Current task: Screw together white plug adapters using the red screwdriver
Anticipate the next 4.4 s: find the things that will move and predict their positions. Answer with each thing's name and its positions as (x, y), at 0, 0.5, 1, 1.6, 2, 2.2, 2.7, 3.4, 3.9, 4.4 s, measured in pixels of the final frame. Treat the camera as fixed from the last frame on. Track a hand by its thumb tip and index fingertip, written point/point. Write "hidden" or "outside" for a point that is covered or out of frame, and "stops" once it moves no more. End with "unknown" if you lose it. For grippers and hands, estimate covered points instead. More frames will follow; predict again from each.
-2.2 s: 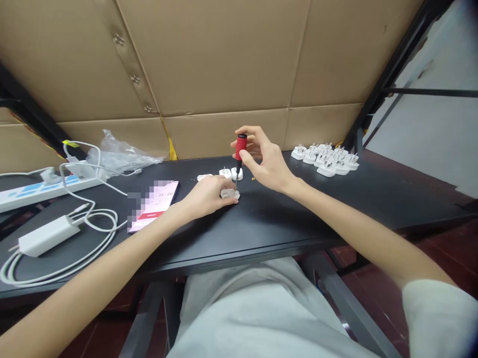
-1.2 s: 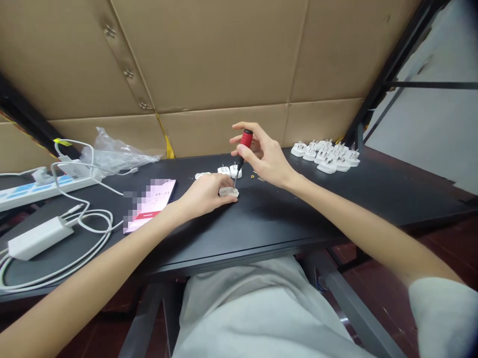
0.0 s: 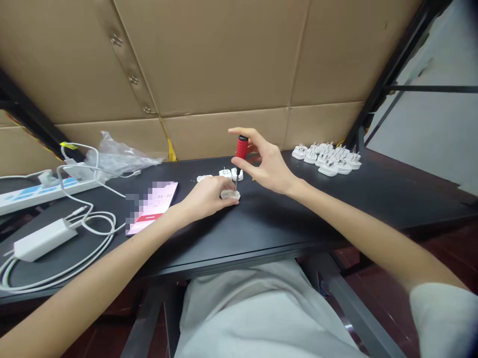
red screwdriver: (240, 157) (247, 155) (249, 169) (241, 185) (241, 183) (243, 184) (244, 183) (257, 172) (254, 170) (257, 156)
left hand: (239, 201)/(234, 196) (239, 202)/(234, 196) (239, 203)/(227, 186) (239, 203)/(225, 183) (239, 202)/(226, 182) (239, 202)/(226, 181) (239, 202)/(228, 182) (240, 201)/(231, 184) (241, 200)/(232, 185) (237, 201)/(233, 191)
right hand: (235, 161)/(231, 136) (246, 157)/(238, 134) (235, 173)/(242, 177) (241, 191)/(244, 195) (236, 189)/(240, 191) (236, 190)/(245, 194) (242, 186)/(240, 190) (255, 181)/(256, 181) (250, 177)/(251, 178) (248, 156)/(247, 162)

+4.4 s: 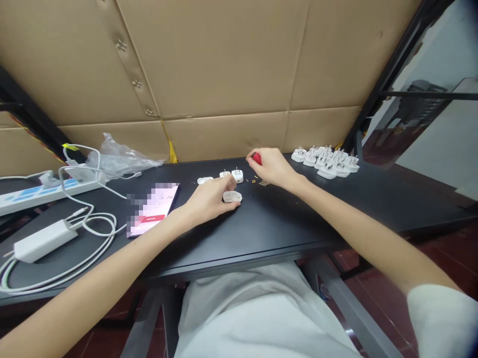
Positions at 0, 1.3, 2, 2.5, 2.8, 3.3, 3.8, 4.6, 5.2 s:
red screwdriver: (258, 159) (252, 167) (252, 167) (252, 166) (253, 165) (250, 164) (249, 163) (241, 163) (243, 162)
right hand: (249, 159)/(247, 165) (244, 146)/(256, 169) (244, 146)/(257, 170) (240, 146)/(258, 171) (240, 143)/(257, 169) (234, 152)/(255, 171) (238, 155)/(242, 148) (230, 161)/(231, 152) (233, 158)/(231, 150)

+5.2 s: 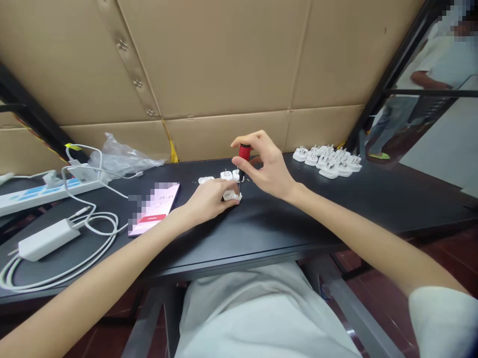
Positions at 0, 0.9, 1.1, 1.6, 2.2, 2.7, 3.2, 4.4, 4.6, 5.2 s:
right hand: (234, 158)/(232, 149) (244, 150)/(234, 135) (236, 156)/(233, 144) (244, 159)/(233, 146) (237, 159)/(244, 134) (234, 159)/(235, 146) (233, 159)/(235, 147) (240, 160)/(230, 138) (233, 163)/(229, 145) (238, 156)/(230, 137)

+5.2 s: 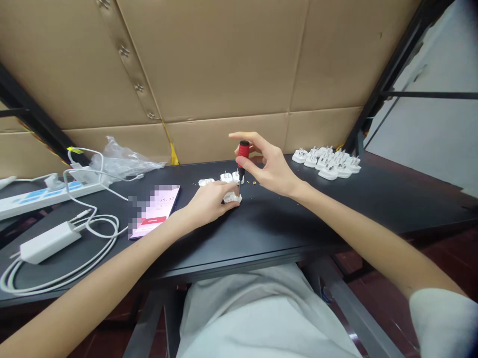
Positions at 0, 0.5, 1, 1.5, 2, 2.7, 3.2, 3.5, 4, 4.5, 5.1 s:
red screwdriver: (243, 161) (243, 161) (257, 148) (247, 188) (249, 187) (247, 184) (254, 173) (254, 175) (254, 176) (254, 174) (247, 187)
left hand: (238, 202)/(236, 200) (237, 202)/(235, 200) (237, 203)/(231, 195) (237, 202)/(230, 194) (238, 203)/(231, 193) stops
right hand: (237, 159)/(230, 141) (242, 157)/(230, 133) (251, 153)/(245, 155) (238, 197)/(246, 200) (243, 194)/(243, 200) (244, 189)/(241, 193) (250, 179)/(249, 179) (250, 181)/(247, 182) (251, 181)/(248, 183) (251, 178)/(248, 181) (237, 194)/(243, 199)

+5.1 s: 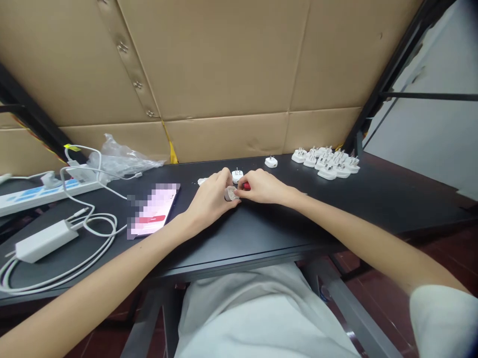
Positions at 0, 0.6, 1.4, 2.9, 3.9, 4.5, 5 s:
red screwdriver: (247, 186) (255, 170) (254, 171) (264, 163) (252, 165) (250, 164) (244, 165)
opened white plug adapter: (231, 194) (226, 195) (209, 186) hidden (205, 188) stops
white three-pin plug adapter: (225, 177) (225, 177) (225, 177) (240, 200) stops
left hand: (236, 200)/(229, 189) (229, 198)/(225, 191) (210, 192)/(210, 185) (250, 212)/(231, 198) (245, 209)/(240, 194) (237, 210)/(234, 195) (235, 210)/(232, 195)
right hand: (237, 194)/(243, 198) (250, 173)/(248, 177) (248, 175)/(248, 177) (260, 137)/(262, 147) (234, 157)/(240, 151) (237, 159)/(230, 141) (230, 172)/(240, 148)

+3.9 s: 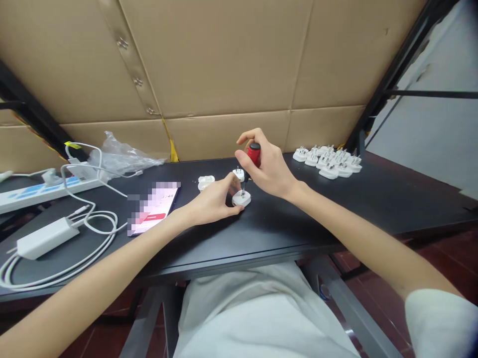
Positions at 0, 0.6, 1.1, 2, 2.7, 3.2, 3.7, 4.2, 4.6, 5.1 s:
red screwdriver: (252, 162) (250, 161) (244, 162) (245, 161) (244, 161) (241, 162) (243, 161) (244, 159) stops
left hand: (245, 208)/(240, 192) (237, 208)/(234, 193) (235, 208)/(232, 193) (237, 210)/(236, 193) (243, 210)/(235, 194) stops
right hand: (233, 154)/(240, 148) (237, 156)/(230, 138) (230, 169)/(240, 145) (243, 155)/(238, 142) (249, 145)/(236, 139) (239, 153)/(232, 126) (239, 153)/(233, 131) (242, 154)/(236, 127) (238, 160)/(238, 129) (239, 162)/(238, 131)

